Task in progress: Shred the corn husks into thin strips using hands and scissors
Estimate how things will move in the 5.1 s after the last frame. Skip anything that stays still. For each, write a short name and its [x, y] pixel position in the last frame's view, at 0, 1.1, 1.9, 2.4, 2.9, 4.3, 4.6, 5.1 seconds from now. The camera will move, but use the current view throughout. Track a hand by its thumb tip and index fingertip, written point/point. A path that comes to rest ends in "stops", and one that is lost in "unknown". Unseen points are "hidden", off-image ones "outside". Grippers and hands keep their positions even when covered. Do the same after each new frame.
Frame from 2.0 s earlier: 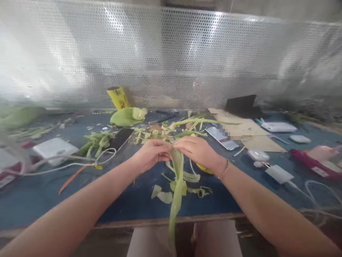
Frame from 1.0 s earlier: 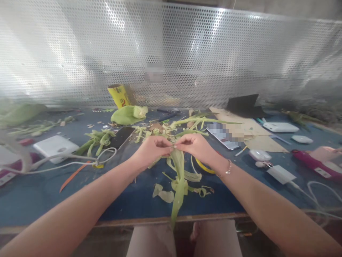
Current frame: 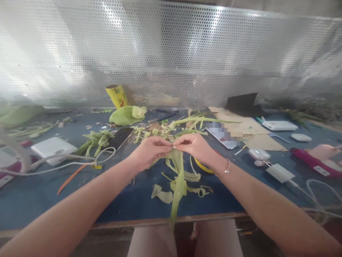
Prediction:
long pale green corn husk: [179, 178] [180, 180] [183, 175] [180, 174] [183, 171] [192, 172] [188, 172] [189, 169]
left hand: [175, 149]/[170, 146] [174, 150]/[171, 148] [177, 154]/[173, 151] [177, 152]/[171, 151] [176, 150]/[173, 151] [177, 153]/[174, 152] [179, 155]/[172, 154] [180, 156]/[173, 154]

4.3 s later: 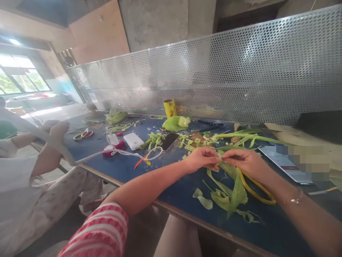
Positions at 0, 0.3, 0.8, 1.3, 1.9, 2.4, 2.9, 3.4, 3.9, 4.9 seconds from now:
long pale green corn husk: [237, 186] [232, 184] [233, 182] [213, 140] [208, 135] [214, 149] [217, 157] [217, 159] stops
scissors with yellow and red handles: [253, 185] [253, 185] [253, 185] [251, 179] [252, 177] [267, 179] stops
left hand: [223, 161]/[218, 161] [225, 164]/[216, 162] [224, 166]/[217, 162] [205, 136]/[200, 138] [200, 134]/[193, 137] [222, 153]/[215, 150] [227, 165]/[216, 164] [225, 158]/[216, 166] [169, 139]/[166, 135] [180, 139]/[183, 134]
right hand: [223, 160]/[222, 160] [221, 161]/[221, 162] [220, 160]/[221, 158] [241, 170]/[244, 172] [245, 165]/[242, 161] [214, 160]/[214, 141] [221, 163]/[212, 153] [218, 163]/[212, 151] stops

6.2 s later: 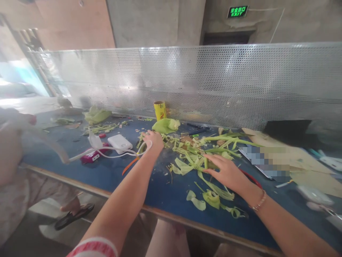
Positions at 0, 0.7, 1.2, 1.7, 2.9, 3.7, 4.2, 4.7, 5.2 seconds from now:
left hand: [161, 138]/[156, 135] [172, 147]/[176, 144] [170, 144]/[170, 139] [168, 145]/[167, 142] [168, 145]/[170, 143] [170, 141]/[170, 141] [188, 140]/[187, 135] [204, 157]/[201, 158] [203, 159]/[204, 160]
right hand: [206, 167]/[202, 155] [206, 168]/[202, 156] [207, 167]/[201, 156] [206, 168]/[201, 156] [206, 169]/[201, 155] [206, 168]/[201, 155] [207, 163]/[203, 150] [204, 161]/[199, 149] [206, 160]/[201, 151]

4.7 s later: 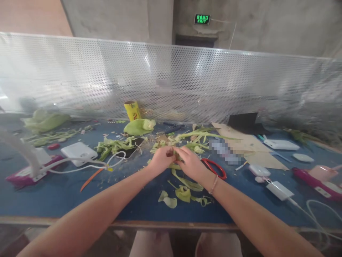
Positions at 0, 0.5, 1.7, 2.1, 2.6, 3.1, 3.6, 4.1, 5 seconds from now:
long pale green corn husk: [177, 156] [179, 155] [178, 162] [174, 169] [175, 169] [187, 155] [184, 156] [180, 145] [170, 135]
scissors with yellow and red handles: [211, 166] [211, 166] [211, 166] [211, 166] [211, 166] [211, 166] [211, 166] [211, 166] [205, 155]
left hand: [176, 157]/[174, 158] [175, 158]/[176, 159] [180, 152]/[176, 158] [180, 150]/[171, 156] [181, 153]/[178, 156] [182, 156]/[180, 156] [181, 154]/[175, 161] [172, 145]/[167, 150] [158, 135]/[155, 138]
right hand: [177, 161]/[171, 149] [178, 158]/[173, 151] [178, 157]/[178, 149] [180, 155]/[180, 148] [180, 156]/[181, 148] [179, 160]/[181, 150] [178, 161]/[175, 150] [194, 145]/[198, 154] [207, 160]/[206, 155]

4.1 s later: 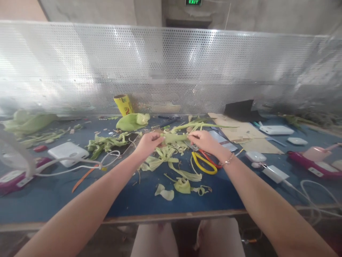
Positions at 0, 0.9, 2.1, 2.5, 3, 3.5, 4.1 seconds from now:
long pale green corn husk: [175, 138] [164, 128] [165, 117] [168, 119] [169, 124] [169, 124] [167, 146]
scissors with yellow and red handles: [201, 158] [200, 146] [181, 145] [179, 147] stops
left hand: [166, 138]/[161, 144] [151, 128]/[148, 132] [150, 126]/[147, 130] [154, 129]/[152, 132] stops
right hand: [189, 137]/[193, 145] [203, 151]/[202, 145] [178, 152]/[184, 145] [176, 154]/[184, 148] [175, 153]/[182, 150] stops

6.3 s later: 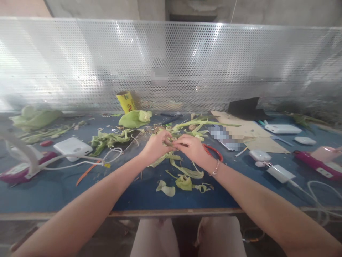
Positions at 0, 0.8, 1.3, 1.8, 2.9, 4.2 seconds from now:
long pale green corn husk: [171, 144] [175, 148] [177, 147] [181, 142] [176, 139] [175, 138]
left hand: [174, 149]/[172, 138] [167, 155]/[169, 156] [172, 151]/[176, 150] [180, 144]/[177, 143] [170, 135]/[170, 142] [170, 136]/[168, 142]
right hand: [175, 145]/[171, 146] [184, 137]/[182, 137] [186, 132]/[181, 133] [188, 130]/[182, 130] [183, 135]/[176, 134] [195, 125]/[191, 124]

